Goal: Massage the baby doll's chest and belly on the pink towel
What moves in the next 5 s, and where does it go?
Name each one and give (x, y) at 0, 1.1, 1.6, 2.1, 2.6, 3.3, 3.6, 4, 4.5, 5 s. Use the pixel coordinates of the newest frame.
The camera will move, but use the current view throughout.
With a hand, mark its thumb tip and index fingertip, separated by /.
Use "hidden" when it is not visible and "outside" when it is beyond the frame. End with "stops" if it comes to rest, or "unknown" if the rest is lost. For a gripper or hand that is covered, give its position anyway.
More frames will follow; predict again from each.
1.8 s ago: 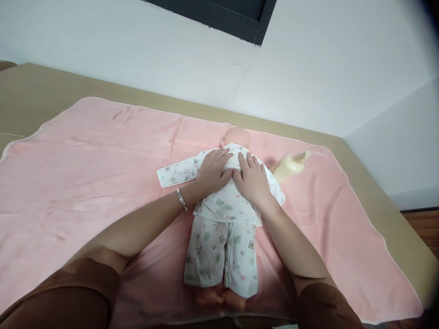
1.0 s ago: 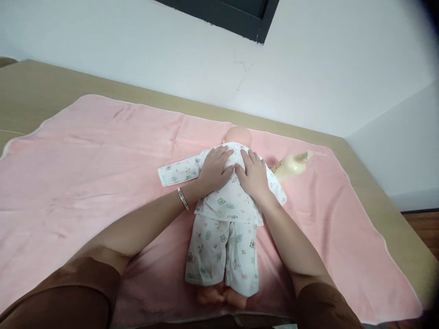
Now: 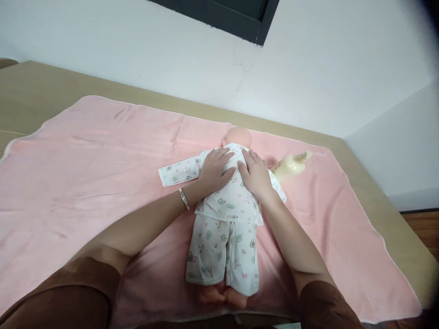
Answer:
left hand: (235, 167)/(235, 155) (233, 164)/(234, 152) (226, 163)/(231, 151) (236, 171)/(240, 156) (305, 207)/(311, 185) (307, 158)/(316, 162) (290, 157)/(295, 163) (256, 140)/(269, 142) (234, 125)/(241, 126) (237, 130)/(244, 129)
right hand: (240, 162)/(242, 150) (240, 164)/(245, 152) (237, 167)/(235, 153) (239, 167)/(236, 155) (372, 155)/(376, 130) (308, 161)/(298, 157) (304, 160)/(294, 165) (305, 157)/(300, 165) (303, 155)/(302, 168) (307, 159)/(304, 168)

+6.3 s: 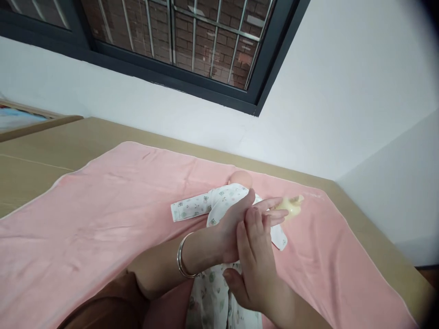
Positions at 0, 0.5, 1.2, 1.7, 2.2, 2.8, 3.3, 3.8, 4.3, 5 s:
left hand: (264, 197)/(284, 202) (273, 203)/(279, 200) (240, 193)/(241, 186) (229, 186)/(233, 184) (228, 185)/(231, 190) (227, 183)/(232, 188) (232, 199)/(233, 192) (237, 198)/(235, 190) (238, 199)/(238, 196) (235, 198)/(236, 198)
right hand: (227, 264)/(242, 223) (231, 269)/(241, 225) (232, 217)/(233, 197) (242, 204)/(239, 194) (234, 214)/(228, 200) (236, 210)/(229, 200) (243, 201)/(247, 196) (244, 200)/(245, 192) (245, 201)/(244, 201) (247, 201)/(245, 202)

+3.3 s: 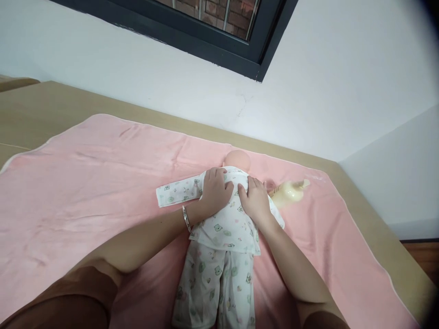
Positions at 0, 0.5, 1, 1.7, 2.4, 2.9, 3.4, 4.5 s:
baby doll in white patterned pajamas: (226, 234) (226, 236) (225, 242) (223, 244) (221, 242) (226, 236) (226, 235) (229, 238)
left hand: (226, 183)/(228, 175) (233, 182)/(230, 174) (233, 183)/(233, 181) (230, 183)/(231, 182) (232, 184)/(232, 187) (231, 182)/(235, 176) (231, 183)/(232, 174) (230, 184)/(232, 177)

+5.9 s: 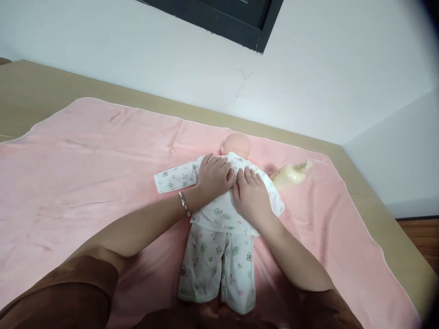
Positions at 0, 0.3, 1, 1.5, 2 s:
left hand: (230, 169)/(231, 168) (229, 166)/(233, 157) (229, 166)/(233, 158) (232, 169)/(234, 162) (226, 163)/(231, 152)
right hand: (236, 181)/(240, 168) (235, 175)/(243, 159) (237, 172)/(241, 156) (239, 173)/(242, 161) (227, 183)/(220, 170)

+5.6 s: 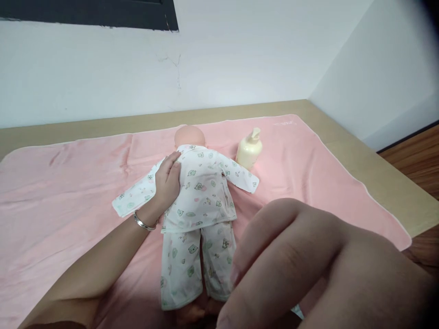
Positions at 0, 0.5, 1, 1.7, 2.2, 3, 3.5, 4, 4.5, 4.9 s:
pale yellow pump bottle: (249, 152) (249, 152) (249, 152) (237, 153) (227, 158) stops
left hand: (179, 163)/(181, 154) (181, 165)/(182, 153) (221, 159)/(229, 153) (224, 151)/(242, 156) (108, 161)/(146, 154) unknown

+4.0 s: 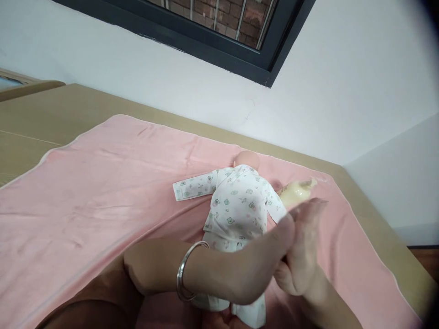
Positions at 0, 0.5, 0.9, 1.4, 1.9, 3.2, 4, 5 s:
left hand: (284, 203)/(306, 196) (243, 164)/(254, 158) (244, 175)/(248, 172) (241, 178)/(239, 165) (237, 178)/(236, 167) (246, 189)/(247, 180) (245, 187)/(244, 174) (245, 186)/(242, 172)
right hand: (261, 266)/(272, 219) (245, 224)/(233, 210) (241, 194)/(233, 187) (239, 197)/(229, 187) (236, 198)/(232, 183) (251, 189)/(253, 179) (250, 185)/(252, 173) (251, 186)/(257, 174)

